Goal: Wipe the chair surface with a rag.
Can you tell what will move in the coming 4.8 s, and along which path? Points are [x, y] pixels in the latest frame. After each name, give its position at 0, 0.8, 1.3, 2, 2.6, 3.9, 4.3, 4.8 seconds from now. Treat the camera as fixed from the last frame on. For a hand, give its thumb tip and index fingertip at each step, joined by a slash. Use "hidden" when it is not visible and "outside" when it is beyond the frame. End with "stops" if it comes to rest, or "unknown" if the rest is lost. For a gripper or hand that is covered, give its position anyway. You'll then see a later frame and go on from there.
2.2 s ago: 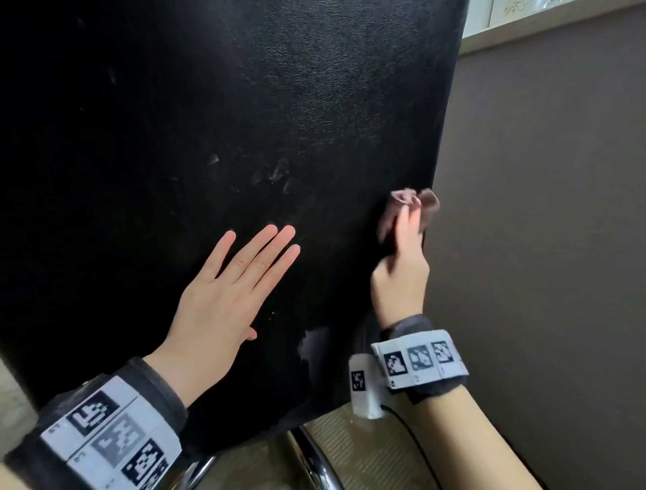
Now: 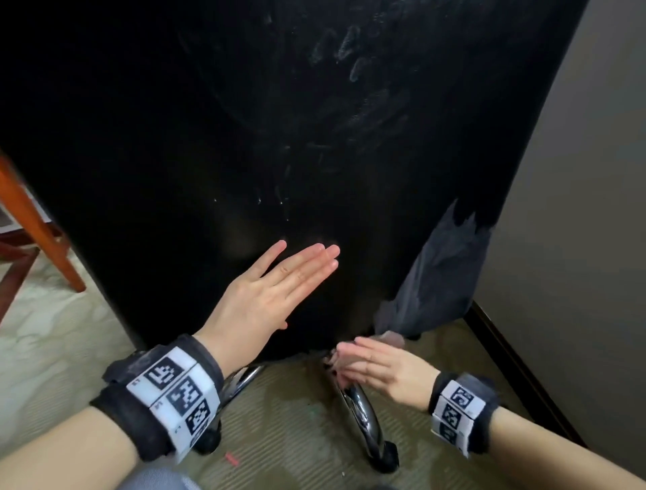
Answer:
pinkish-brown rag: [363, 353] [442, 219] [424, 237] [476, 172] [481, 259] [450, 262] [454, 287] [471, 211]
left hand: [276, 322]/[320, 255] [347, 317]/[378, 247] [344, 308]/[379, 227] [343, 310]/[376, 228] [349, 308]/[382, 230] [355, 300]/[390, 225] [357, 296]/[391, 224] [203, 225]/[184, 149]
right hand: [353, 364]/[332, 334] [448, 248]/[444, 219] [418, 281]/[421, 237] [463, 229]/[479, 169] [450, 297]/[488, 253] [424, 297]/[464, 254] [428, 311]/[466, 280] [443, 249]/[461, 216]

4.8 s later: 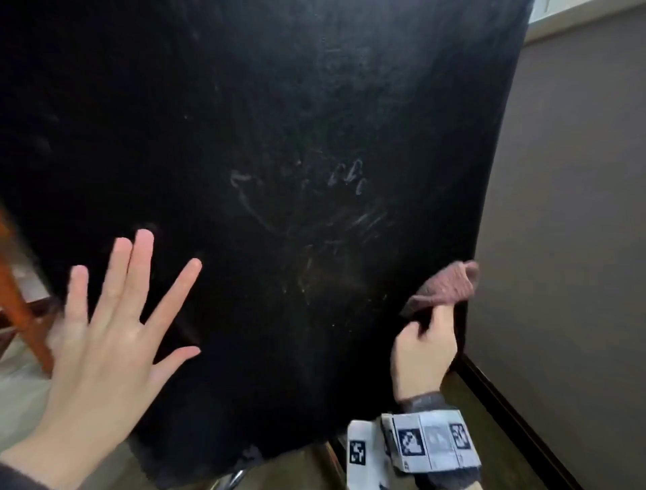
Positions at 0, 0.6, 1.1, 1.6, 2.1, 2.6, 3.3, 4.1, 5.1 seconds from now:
pinkish-brown rag: [443, 286] [390, 149] [314, 99] [229, 1] [68, 68] outside outside [107, 244] [233, 417]
left hand: [206, 326]/[190, 257] [175, 358]/[128, 236] [178, 353]/[121, 236] [140, 298]/outside [137, 282]/outside [68, 171]/outside [81, 175]/outside [133, 356]/[18, 252] [149, 464]/[115, 376]
right hand: [424, 322]/[435, 290] [387, 200]/[380, 151] [313, 158]/[298, 109] [273, 85]/outside [116, 104]/[65, 70] [22, 118]/outside outside [131, 265]/[110, 237] [240, 442]/[223, 425]

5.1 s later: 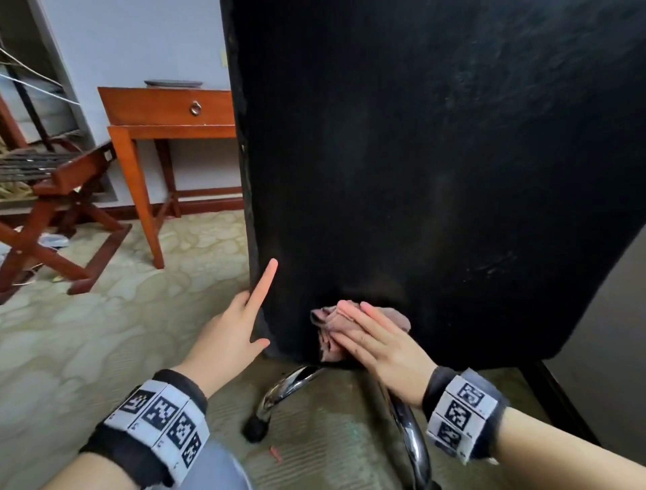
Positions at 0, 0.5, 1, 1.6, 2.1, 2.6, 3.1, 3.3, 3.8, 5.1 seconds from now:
pinkish-brown rag: [343, 325] [538, 200] [511, 230] [402, 317] [395, 319] [417, 295] [415, 310] [450, 322] [438, 313] outside
left hand: [273, 338]/[269, 259] [298, 345]/[269, 258] [342, 326]/[372, 241] [396, 347]/[378, 282] [395, 301]/[398, 255] [414, 283]/[412, 216] [431, 263]/[431, 185] [416, 298]/[430, 202] [389, 259]/[408, 254] outside
right hand: [350, 345]/[330, 330] [537, 236]/[532, 201] [530, 257]/[507, 225] [427, 358]/[413, 294] [406, 337]/[396, 307] [439, 313]/[438, 311] [400, 346]/[396, 335] [433, 293]/[418, 291] [452, 273]/[420, 242] outside

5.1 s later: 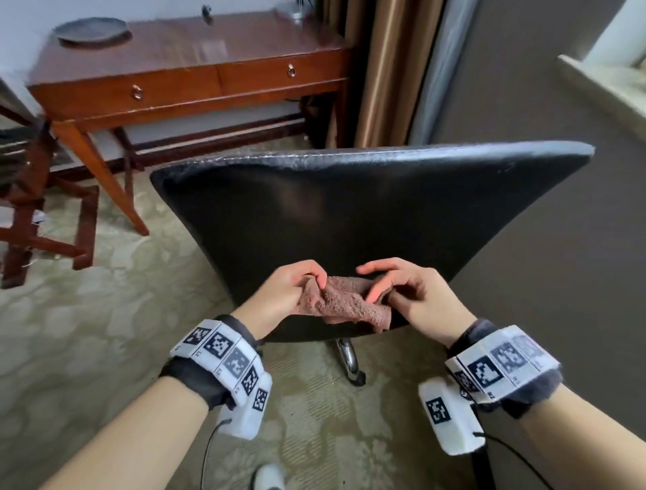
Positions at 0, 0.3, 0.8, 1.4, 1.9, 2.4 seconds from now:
pinkish-brown rag: [344, 302] [276, 300] [45, 233] [10, 89] [61, 33] [81, 7]
left hand: [313, 289]/[323, 289] [237, 294]/[271, 280] [30, 252]/[41, 215] [0, 100]/[0, 72] [55, 41]/[55, 22] [77, 13]/[75, 3]
right hand: [384, 296]/[368, 305] [287, 289]/[302, 281] [57, 265]/[55, 214] [28, 101]/[19, 79] [72, 40]/[69, 30] [84, 10]/[83, 5]

